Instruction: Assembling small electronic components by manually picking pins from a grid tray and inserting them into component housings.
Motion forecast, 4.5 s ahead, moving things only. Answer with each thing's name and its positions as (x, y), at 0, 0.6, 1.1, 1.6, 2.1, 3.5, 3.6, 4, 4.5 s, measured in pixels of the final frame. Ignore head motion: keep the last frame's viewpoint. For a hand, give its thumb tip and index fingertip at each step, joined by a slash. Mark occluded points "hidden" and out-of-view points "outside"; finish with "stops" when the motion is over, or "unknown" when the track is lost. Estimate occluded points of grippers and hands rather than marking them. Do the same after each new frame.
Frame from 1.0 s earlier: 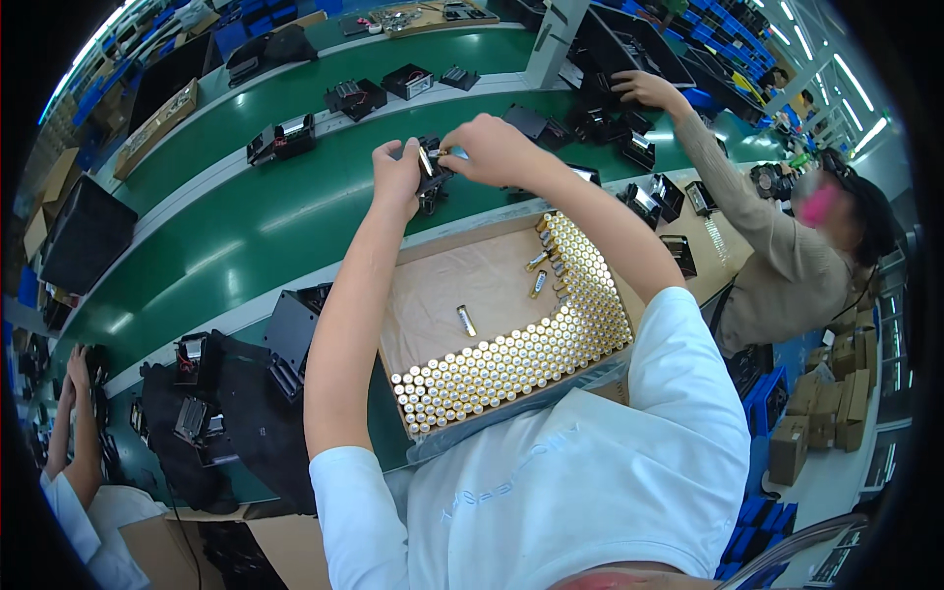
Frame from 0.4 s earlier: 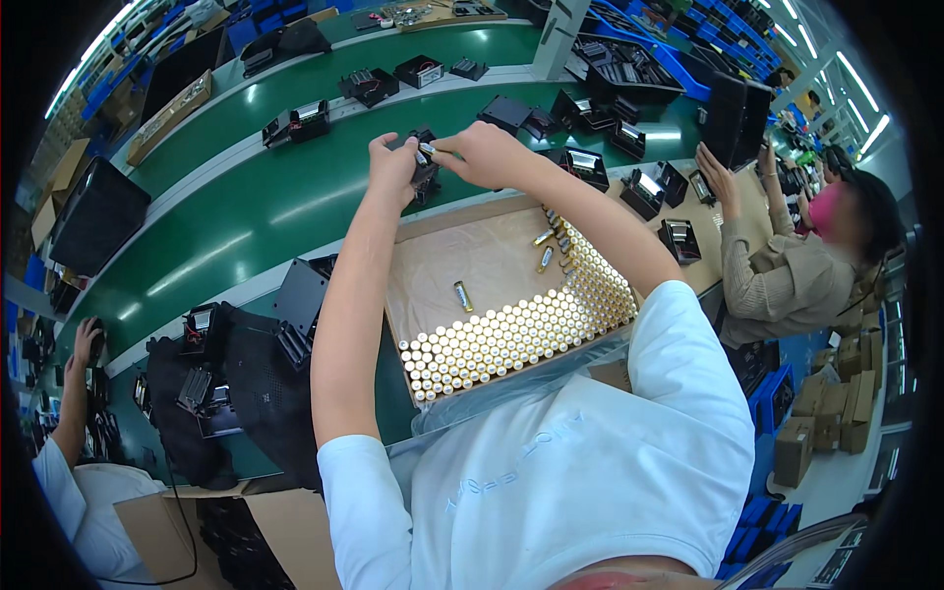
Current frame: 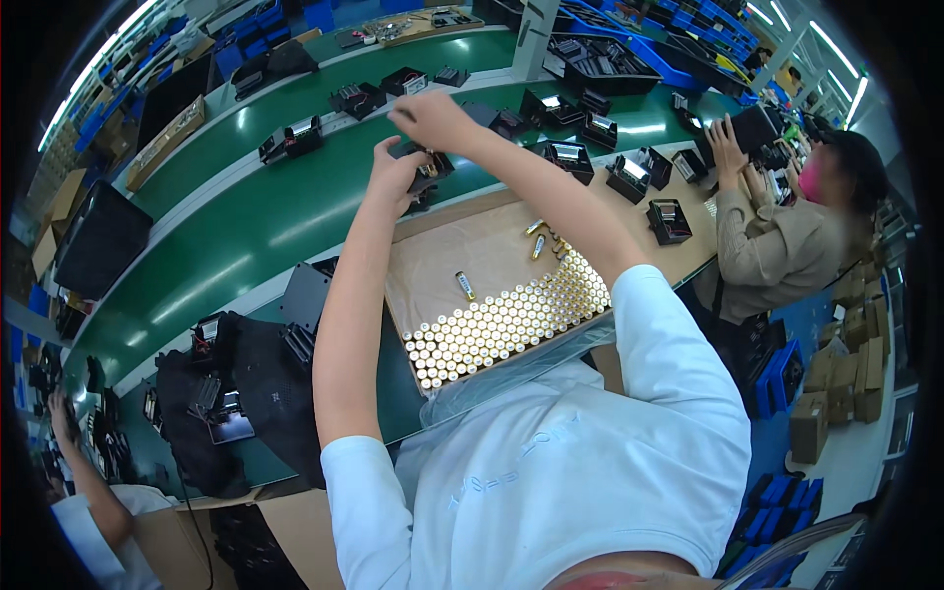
black plastic housing with battery holder: (425, 171) (393, 180) (341, 234) (304, 292) stops
black plastic housing with battery holder: (491, 118) (491, 118) (491, 118) (491, 118) (391, 88) (294, 53) (291, 52) (296, 87) (258, 90)
gold and silver battery: (465, 285) (465, 285) (465, 285) (465, 285) (465, 285) (465, 285) (465, 285) (452, 273) (330, 189)
pair of gold and silver batteries: (534, 230) (534, 230) (524, 225) (514, 220) (504, 215) (359, 157) (358, 165) (344, 190) hidden
left hand: (429, 155)/(400, 141) (417, 170)/(386, 145) (346, 180)/(325, 162) (431, 163)/(421, 149) (423, 186)/(421, 186) (363, 164)/(340, 174) (360, 167)/(335, 179) (351, 186)/(321, 192) (328, 198)/(309, 194)
right hand: (397, 119)/(401, 115) (411, 151)/(407, 151) (530, 243)/(520, 235) (515, 280)/(520, 283) (499, 227)/(495, 229) (385, 172)/(361, 151) (386, 176)/(363, 155) (457, 286)/(449, 277) (340, 187)/(333, 174)

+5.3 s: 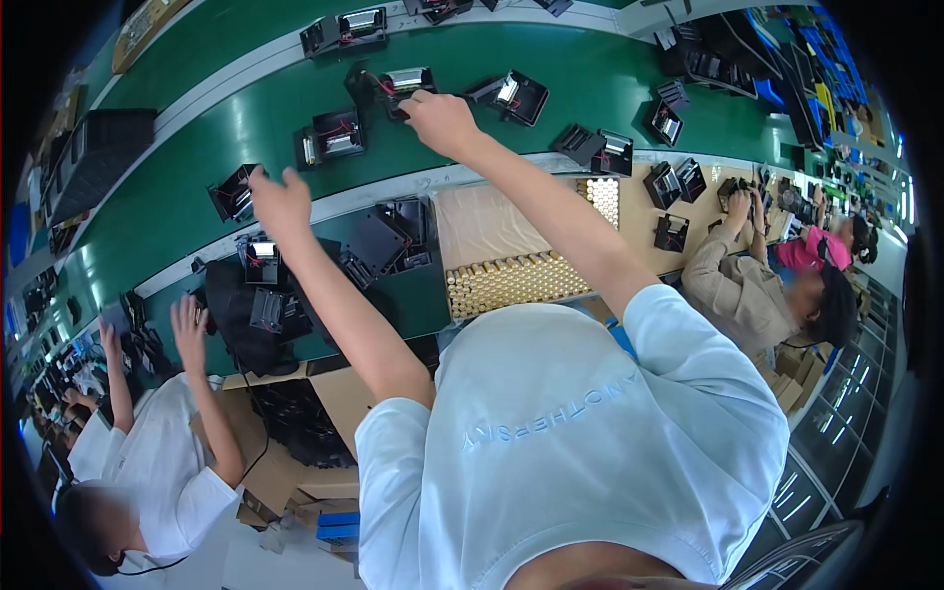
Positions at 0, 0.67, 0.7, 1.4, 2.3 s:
black plastic housing with silver part: (404, 91) (319, 246) (322, 249) (320, 229) (320, 229)
black plastic housing with silver part: (518, 96) (491, 102) (485, 105) (261, 253) (270, 247)
black plastic housing with silver part: (609, 153) (609, 153) (609, 153) (610, 151) (427, 192)
left hand: (284, 170)/(260, 171) (458, 112)/(473, 62) (450, 114)/(477, 68) (294, 250)/(238, 245) (247, 275)/(228, 270)
right hand: (412, 124)/(405, 113) (361, 291)/(348, 274) (383, 289)/(372, 277) (624, 179)/(629, 168) (449, 234)/(455, 230)

